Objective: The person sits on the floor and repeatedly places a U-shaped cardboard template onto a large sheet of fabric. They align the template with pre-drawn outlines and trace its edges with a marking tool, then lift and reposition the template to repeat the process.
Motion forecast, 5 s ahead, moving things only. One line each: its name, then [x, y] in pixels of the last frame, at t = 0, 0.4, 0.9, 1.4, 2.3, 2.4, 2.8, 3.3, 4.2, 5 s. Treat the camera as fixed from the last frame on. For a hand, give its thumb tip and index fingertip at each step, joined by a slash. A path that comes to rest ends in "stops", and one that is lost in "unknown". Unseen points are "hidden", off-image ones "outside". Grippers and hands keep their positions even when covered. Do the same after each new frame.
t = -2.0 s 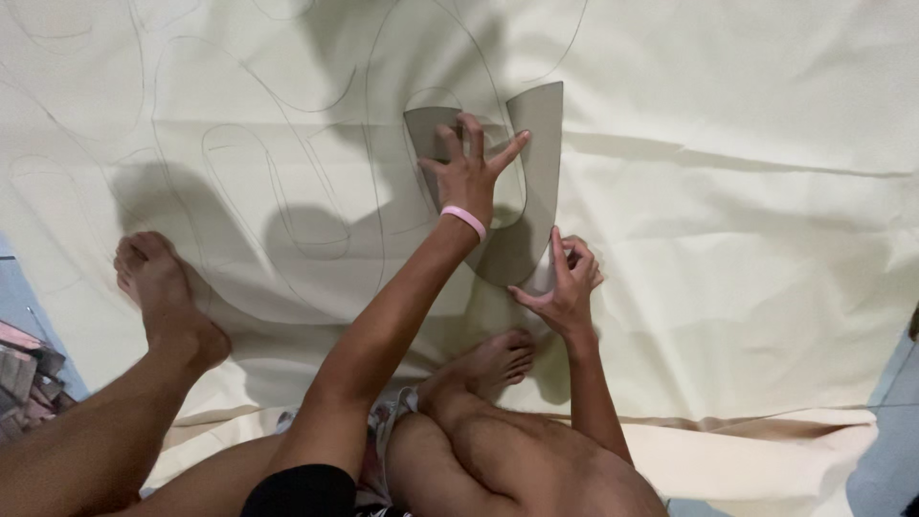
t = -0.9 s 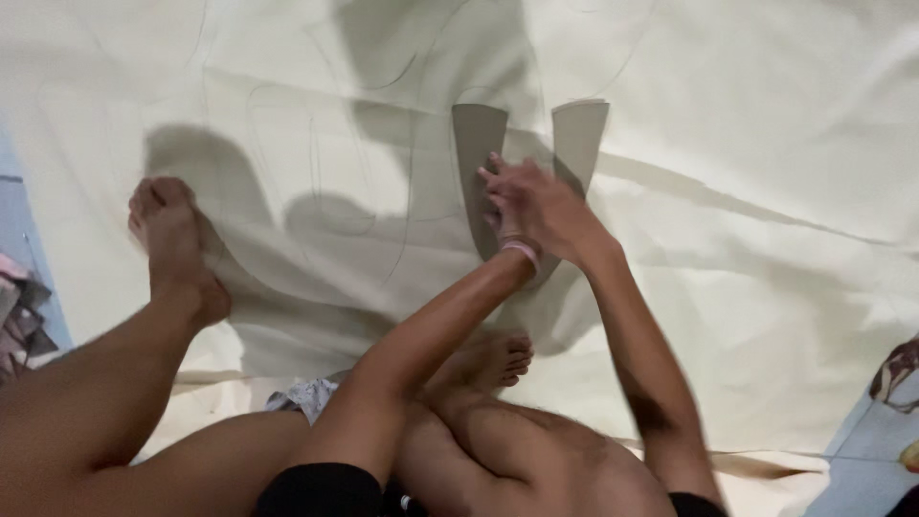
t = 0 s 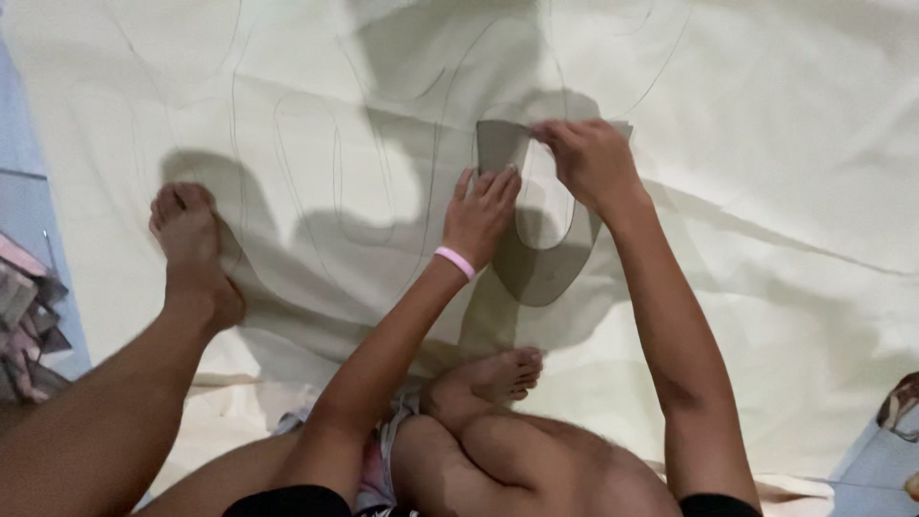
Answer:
U-shaped gray cardboard template: [540, 267] [538, 274] [546, 278] [544, 275] [542, 266] [542, 269] [537, 275] [500, 162] outside outside
thin marking pen: [534, 131] [560, 132] [591, 134] [655, 127] [511, 284] [511, 288] [585, 291] hidden hidden hidden
left hand: [500, 209]/[513, 177] [491, 213]/[511, 173] [524, 200]/[592, 165] [524, 213]/[586, 169] [511, 265]/[564, 253] [521, 258]/[567, 253] [520, 253]/[565, 255] [473, 233]/[467, 176] [542, 275]/[545, 232] [679, 172]/[661, 94]
right hand: [546, 141]/[536, 133] [539, 238]/[529, 227] [605, 143]/[595, 140] [669, 131]/[655, 130] [519, 292]/[513, 289] [516, 296]/[511, 292] [594, 304]/[583, 298] [635, 427]/[639, 435] [603, 425]/[627, 407] outside/[863, 257]

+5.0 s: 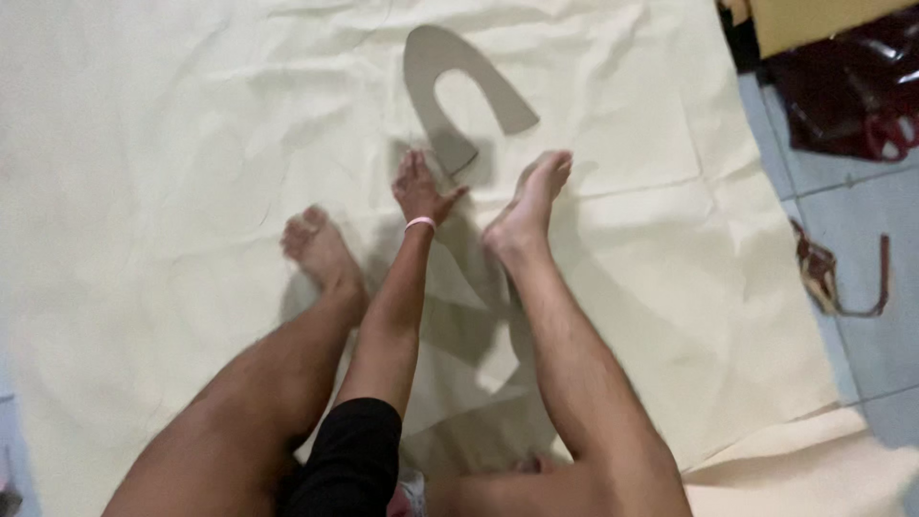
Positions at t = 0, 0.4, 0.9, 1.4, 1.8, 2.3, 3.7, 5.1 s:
U-shaped gray cardboard template: [444, 53] outside outside outside outside outside outside outside
thin marking pen: hidden hidden hidden [530, 39] [524, 37] [524, 38] [524, 37] [403, 55]
left hand: [468, 184]/[417, 145] [443, 125]/[413, 83] [419, 70]/[391, 23] [401, 52]/outside [399, 50]/outside [393, 44]/outside [408, 50]/outside [473, 30]/outside
right hand: [572, 149]/[571, 160] [526, 129]/[545, 137] [543, 165]/[575, 141] [507, 86]/[508, 33] [503, 83]/[503, 30] [501, 84]/[500, 30] [499, 79]/[502, 29] [406, 52]/[402, 61]

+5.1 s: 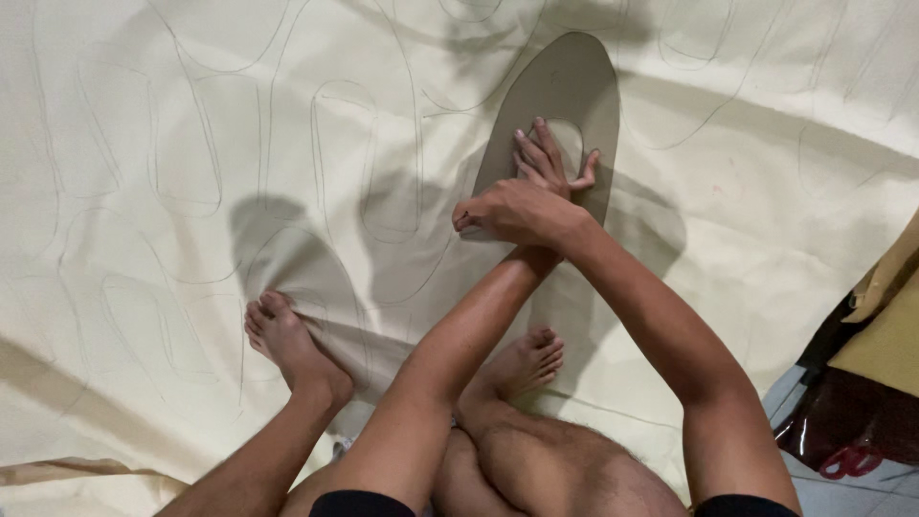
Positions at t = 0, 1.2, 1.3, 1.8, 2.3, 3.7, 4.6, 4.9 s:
U-shaped gray cardboard template: [564, 98] [561, 98] [565, 96] [569, 94] [565, 96] [482, 253] [562, 289] [563, 289]
thin marking pen: [467, 220] [552, 263] [503, 256] [522, 229] hidden hidden [620, 317] [620, 315]
left hand: [573, 195]/[597, 142] [511, 144]/[598, 117] [493, 164]/[582, 109] [490, 200]/[550, 86] [510, 151]/[592, 136] [492, 174]/[439, 138] [520, 274]/[519, 170] [514, 275]/[524, 165]
right hand: [472, 222]/[462, 223] [561, 278]/[553, 266] [515, 270]/[504, 264] [537, 238]/[528, 233] [597, 190]/[593, 192] [648, 345]/[639, 341] [548, 332]/[614, 289] [547, 330]/[612, 286]

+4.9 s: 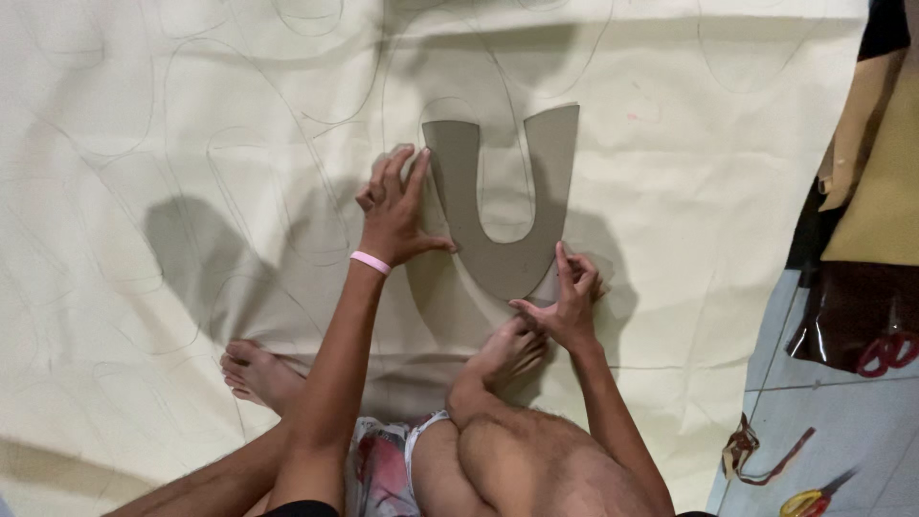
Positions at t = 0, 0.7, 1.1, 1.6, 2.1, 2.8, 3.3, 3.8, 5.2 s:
left hand: [456, 262]/[424, 153] [459, 257]/[421, 151] [459, 241]/[425, 150] [446, 229]/[434, 140] [449, 230]/[435, 141] [453, 224]/[437, 137] [469, 218]/[466, 187] [468, 248]/[484, 212] [476, 192]/[485, 166]
right hand: [513, 306]/[560, 245] [513, 302]/[559, 243] [516, 305]/[562, 243] [517, 303]/[563, 242] [518, 303]/[562, 243] [518, 301]/[562, 243] [527, 298]/[567, 234] [459, 262]/[454, 267] [559, 188]/[552, 189]

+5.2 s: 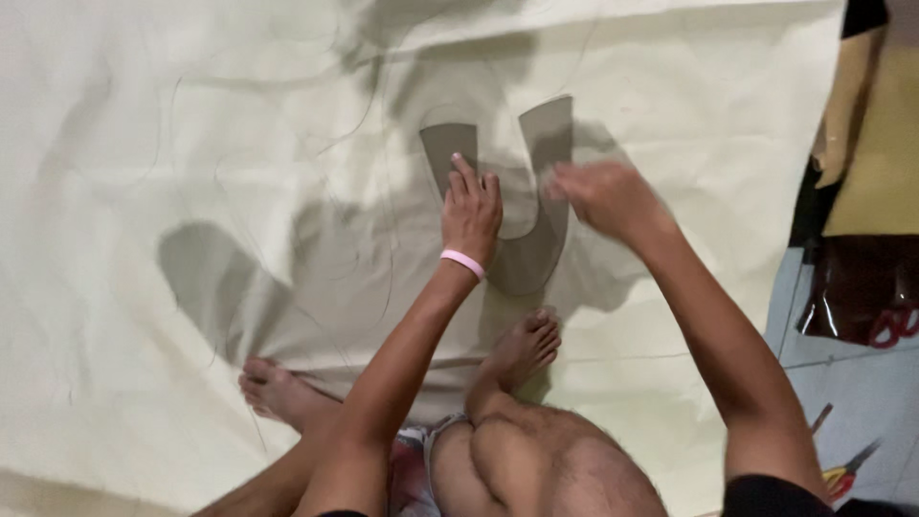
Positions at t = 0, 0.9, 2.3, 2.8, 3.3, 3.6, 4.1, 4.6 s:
U-shaped gray cardboard template: [517, 258] [526, 257] [440, 84] [651, 106] [636, 101] [642, 95] [664, 73] [658, 60]
left hand: [478, 196]/[485, 170] [479, 188]/[533, 143] [428, 122]/[382, 106] [571, 243]/[538, 187] [572, 216]/[555, 172] [541, 217]/[521, 162] [572, 222]/[579, 149] [578, 178]/[594, 69]
right hand: [560, 185]/[553, 187] [569, 252]/[568, 243] [672, 340]/[678, 334] [671, 340]/[674, 332] [673, 342]/[678, 334] [685, 298]/[696, 288] [673, 222]/[716, 174] [674, 213]/[703, 173]

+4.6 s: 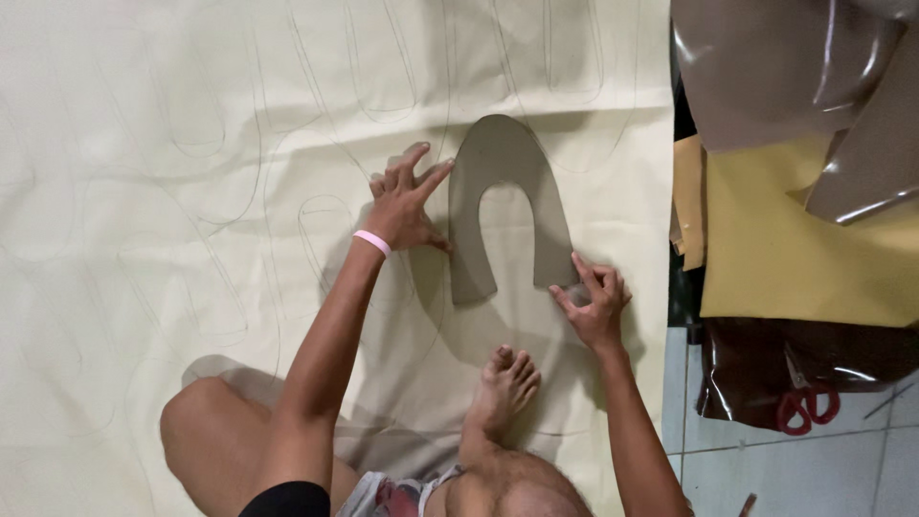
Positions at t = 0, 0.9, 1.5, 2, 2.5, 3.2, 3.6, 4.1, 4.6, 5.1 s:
thin marking pen: hidden hidden hidden hidden hidden [444, 261] [505, 105] [556, 284] [507, 280] [517, 168]
left hand: [448, 259]/[449, 167] [442, 237]/[484, 141] [442, 229]/[483, 143] [440, 229]/[481, 141] [463, 264]/[534, 198] [521, 248]/[543, 198] [463, 249]/[539, 186] [481, 207]/[541, 184] [469, 213]/[509, 170] [460, 261]/[497, 163]
right hand: [553, 292]/[573, 256] [551, 288]/[572, 252] [550, 285]/[572, 251] [549, 288]/[570, 252] [559, 277]/[581, 243] [463, 255]/[445, 263] [518, 102]/[513, 105] [568, 291]/[556, 287] [521, 284]/[516, 283] [529, 172]/[524, 168]

